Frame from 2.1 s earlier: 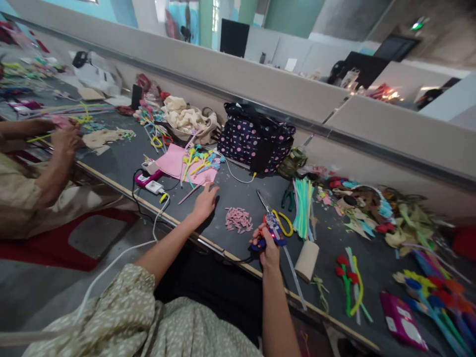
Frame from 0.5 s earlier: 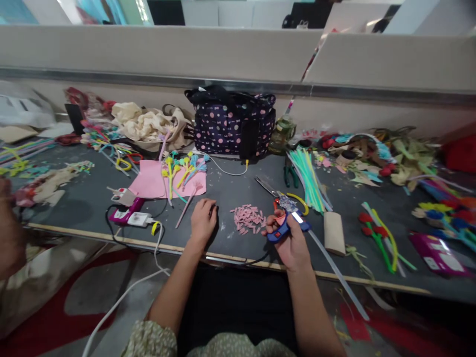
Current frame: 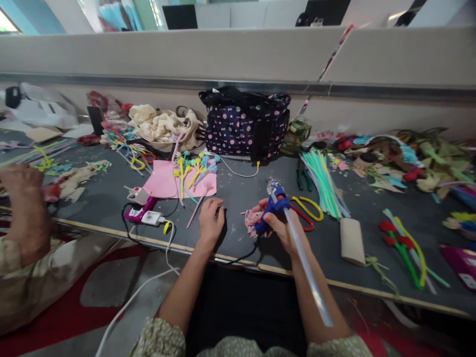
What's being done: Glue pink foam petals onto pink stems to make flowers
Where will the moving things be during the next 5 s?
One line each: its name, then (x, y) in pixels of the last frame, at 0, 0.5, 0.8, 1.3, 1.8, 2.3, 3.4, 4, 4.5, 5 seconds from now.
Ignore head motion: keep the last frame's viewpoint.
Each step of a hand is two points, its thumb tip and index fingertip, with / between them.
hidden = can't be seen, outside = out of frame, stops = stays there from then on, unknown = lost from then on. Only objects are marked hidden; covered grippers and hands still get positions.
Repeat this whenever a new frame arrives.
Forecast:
blue hot glue gun: (277, 203) (239, 187) (237, 192) (240, 195) stops
bundle of green and pastel pipe cleaners: (323, 182) (323, 182) (323, 182) (323, 182) (323, 182) (322, 177) (330, 172) (324, 180) (319, 177) (317, 178)
left hand: (221, 208)/(225, 203) (196, 210)/(189, 199) (201, 209)/(200, 199) (205, 206)/(205, 198) (208, 204)/(207, 198) stops
right hand: (263, 213)/(262, 205) (238, 194)/(246, 192) (235, 195)/(243, 195) (266, 189)/(273, 191) (312, 182)/(312, 187) (332, 178)/(330, 180) (331, 182)/(330, 179) (330, 181)/(328, 179) (317, 176)/(318, 178) (324, 168)/(327, 169)

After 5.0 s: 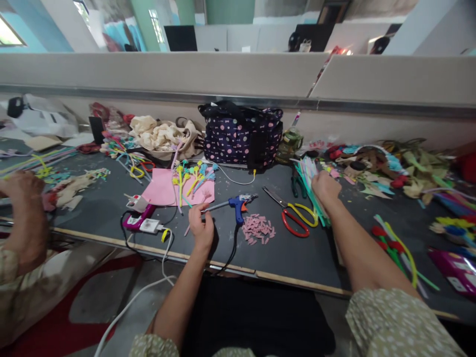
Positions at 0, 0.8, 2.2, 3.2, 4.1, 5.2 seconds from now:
pink pipe cleaner stem: hidden hidden (300, 203) outside outside outside
left hand: (207, 212)/(208, 207) (206, 211)/(206, 206) (212, 212)/(213, 207) outside outside outside

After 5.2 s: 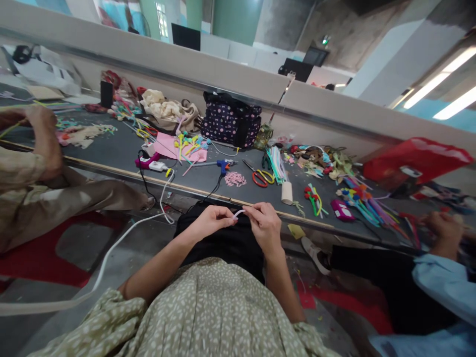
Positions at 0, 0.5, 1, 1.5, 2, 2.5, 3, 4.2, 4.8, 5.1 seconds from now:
pink pipe cleaner stem: (237, 214) (233, 210) (232, 209) (230, 207) (232, 206) (234, 208) (230, 209) stops
left hand: (237, 222)/(235, 224) (233, 215)/(232, 217) (233, 216)/(230, 217) (230, 211)/(229, 214) (232, 212)/(232, 215) (233, 213)/(232, 216) (231, 209)/(228, 211) (226, 202)/(227, 203) (228, 208)/(231, 205) (231, 207)/(232, 204)
right hand: (248, 212)/(242, 208) (243, 218)/(240, 216) (244, 220)/(242, 212) (241, 210)/(240, 208) (241, 205)/(242, 201) (241, 203)/(243, 201) (235, 209)/(237, 209) (224, 219)/(225, 219) (239, 208)/(238, 210) (239, 207)/(236, 204)

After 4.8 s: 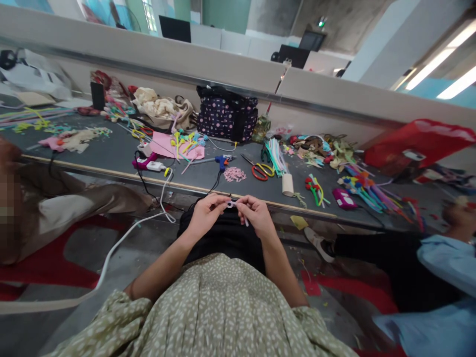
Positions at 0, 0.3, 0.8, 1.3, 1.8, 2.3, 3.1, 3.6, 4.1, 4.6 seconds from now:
left hand: (228, 204)/(231, 201) (230, 204)/(232, 200) (234, 209)/(236, 203) (238, 210)/(239, 206) (239, 213)/(240, 210) (239, 209)/(239, 215) (238, 207)/(240, 214) (238, 211)/(236, 217) (236, 206)/(233, 211) (236, 207)/(236, 210)
right hand: (238, 204)/(238, 206) (238, 203)/(236, 199) (242, 196)/(241, 200) (243, 199)/(240, 201) (244, 198)/(243, 203) (243, 198)/(243, 203) (241, 200)/(241, 206) (239, 203)/(240, 210) (250, 201)/(242, 202) (243, 202)/(242, 201)

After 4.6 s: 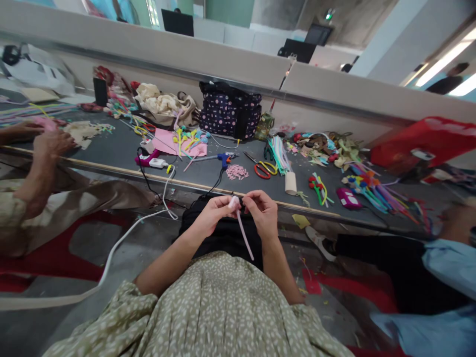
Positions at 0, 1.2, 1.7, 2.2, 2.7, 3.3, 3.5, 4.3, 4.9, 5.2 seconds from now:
pink pipe cleaner stem: (237, 206) (241, 200) (237, 194) (240, 195) (236, 198) (237, 200) (236, 197) (237, 196) (235, 207) (241, 210)
right hand: (245, 200)/(245, 199) (245, 200)/(246, 200) (254, 193)/(257, 186) (245, 201)/(242, 197) (242, 204)/(239, 203) (243, 204)/(242, 208) (245, 203)/(241, 205) (245, 202)/(243, 205) (242, 208)/(237, 205) (245, 209)/(239, 209)

